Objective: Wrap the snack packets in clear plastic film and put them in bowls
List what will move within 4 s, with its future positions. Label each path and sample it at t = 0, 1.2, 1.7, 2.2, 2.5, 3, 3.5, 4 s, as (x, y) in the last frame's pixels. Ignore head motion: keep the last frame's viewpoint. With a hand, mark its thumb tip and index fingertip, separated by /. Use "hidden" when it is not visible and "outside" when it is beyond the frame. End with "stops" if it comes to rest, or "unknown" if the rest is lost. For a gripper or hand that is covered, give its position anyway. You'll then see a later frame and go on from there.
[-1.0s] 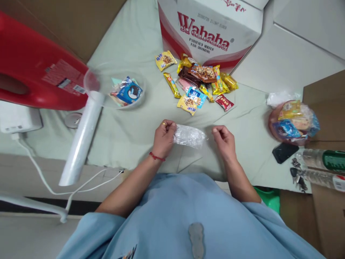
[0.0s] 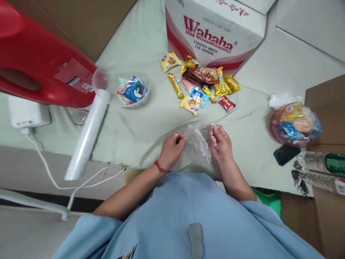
clear plastic film sheet: (198, 141) (202, 137) (208, 135) (196, 130) (190, 136) (193, 138) (196, 137) (198, 135)
left hand: (187, 138)/(184, 144) (184, 147)/(182, 141) (178, 138)/(188, 131) (178, 118)/(178, 126) (171, 119)/(170, 127) (173, 125)/(172, 130) (159, 133)/(156, 122) (180, 133)/(182, 122)
right hand: (213, 126)/(214, 130) (231, 127)/(233, 130) (232, 124)/(232, 125) (200, 150)/(197, 140) (205, 153)/(204, 138) (217, 137)/(210, 133) (178, 152)/(166, 150) (177, 162)/(168, 161)

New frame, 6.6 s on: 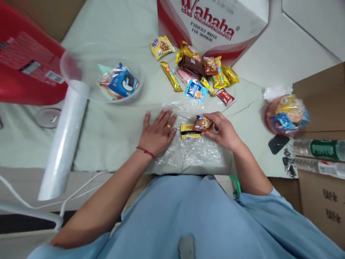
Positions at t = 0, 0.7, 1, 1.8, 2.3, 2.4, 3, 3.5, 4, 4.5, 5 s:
clear plastic film sheet: (191, 142) (189, 143) (189, 142) (191, 137) (194, 116) (192, 119) (188, 116) (192, 119) (192, 123) (179, 120) (192, 125)
brown nut snack packet: (203, 124) (192, 131) (191, 129) (195, 128) (195, 128) (195, 128) (189, 127) (196, 128) (197, 130) (190, 125) (187, 127)
left hand: (176, 128)/(179, 115) (176, 128)/(178, 115) (175, 129)/(178, 115) (160, 156)/(171, 147) (165, 128)/(164, 135) (163, 124)/(163, 133) (155, 134)/(152, 125) (185, 133)/(194, 125) (185, 135)/(195, 127) (154, 120)/(155, 116) (188, 127)/(190, 125)
right hand: (201, 132)/(200, 115) (194, 134)/(188, 122) (191, 136)/(187, 119) (214, 159)/(208, 158) (215, 121)/(213, 123) (214, 120)/(211, 122) (191, 128)/(185, 125) (204, 109)/(197, 105) (200, 114)/(196, 114) (196, 137)/(181, 130) (193, 136)/(182, 134)

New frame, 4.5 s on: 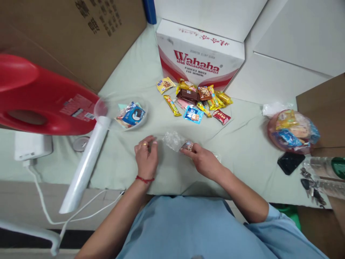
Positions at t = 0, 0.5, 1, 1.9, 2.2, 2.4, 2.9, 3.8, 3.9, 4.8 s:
clear plastic film sheet: (177, 142) (187, 146) (195, 151) (184, 143) (193, 142) (184, 160) (158, 143) (114, 113) stops
yellow cookie packet: hidden hidden hidden hidden (194, 146) (185, 162) (159, 144) (114, 112) stops
brown nut snack packet: (188, 146) (183, 148) (192, 150) (194, 143) (195, 140) (181, 159) hidden hidden hidden hidden
left hand: (155, 143)/(158, 139) (184, 148)/(186, 146) (187, 161)/(198, 153) (164, 165)/(173, 160) (165, 159)/(171, 153) (186, 164)/(185, 146) unknown
right hand: (194, 157)/(180, 150) (190, 157)/(180, 155) (207, 161)/(208, 156) (181, 151)/(183, 146) (198, 144)/(195, 133) (191, 155)/(183, 149) (206, 146)/(203, 145) (244, 133)/(241, 132) (261, 122)/(258, 121) (268, 111)/(267, 109)

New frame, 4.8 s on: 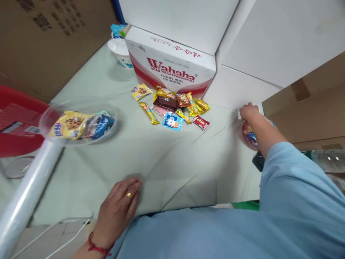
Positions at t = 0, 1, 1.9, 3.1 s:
small crumpled plastic film: hidden (167, 168) (125, 195) (169, 173)
white paper cup with blue print: (121, 53) (121, 53) (136, 117) (188, 161)
large wad of plastic film: hidden (91, 86) (144, 114) (189, 166)
left hand: (138, 190)/(144, 184) (166, 172)/(171, 163) (128, 188)/(138, 173) (180, 174)/(170, 148)
right hand: (241, 115)/(241, 114) (174, 163)/(178, 164) (164, 131)/(159, 133) (187, 171)/(182, 162)

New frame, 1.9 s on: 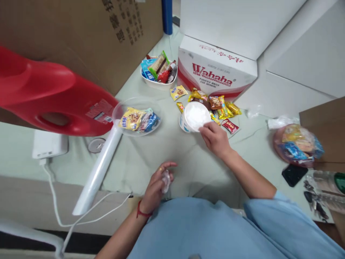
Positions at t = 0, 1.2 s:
small crumpled plastic film: (165, 181) (201, 169)
white paper cup with blue print: (194, 118) (237, 162)
large wad of plastic film: (196, 115) (227, 167)
left hand: (168, 175)/(174, 164) (211, 172)/(202, 146)
right hand: (201, 131)/(195, 131) (218, 171)/(212, 161)

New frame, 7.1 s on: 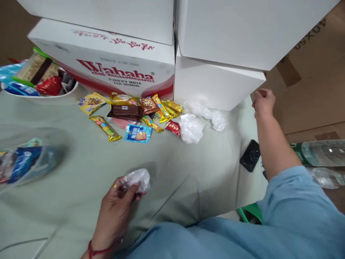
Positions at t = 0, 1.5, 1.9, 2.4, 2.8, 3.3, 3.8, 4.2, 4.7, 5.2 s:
small crumpled plastic film: (137, 180) (148, 171) (151, 176) (166, 165) (166, 166) (165, 167) (166, 167) (186, 160) (181, 173) (176, 187)
white square bowl: (42, 86) (42, 86) (42, 86) (61, 95) (79, 104) (105, 116) (119, 95) (127, 205) (186, 186) (225, 158)
bunch of assorted snack packets: (38, 75) (38, 75) (38, 75) hidden hidden hidden (108, 134) stops
clear plastic bowl of snacks: (24, 160) outside outside stops
left hand: (141, 180)/(136, 180) (14, 195)/(33, 181) (36, 224)/(40, 214) unknown

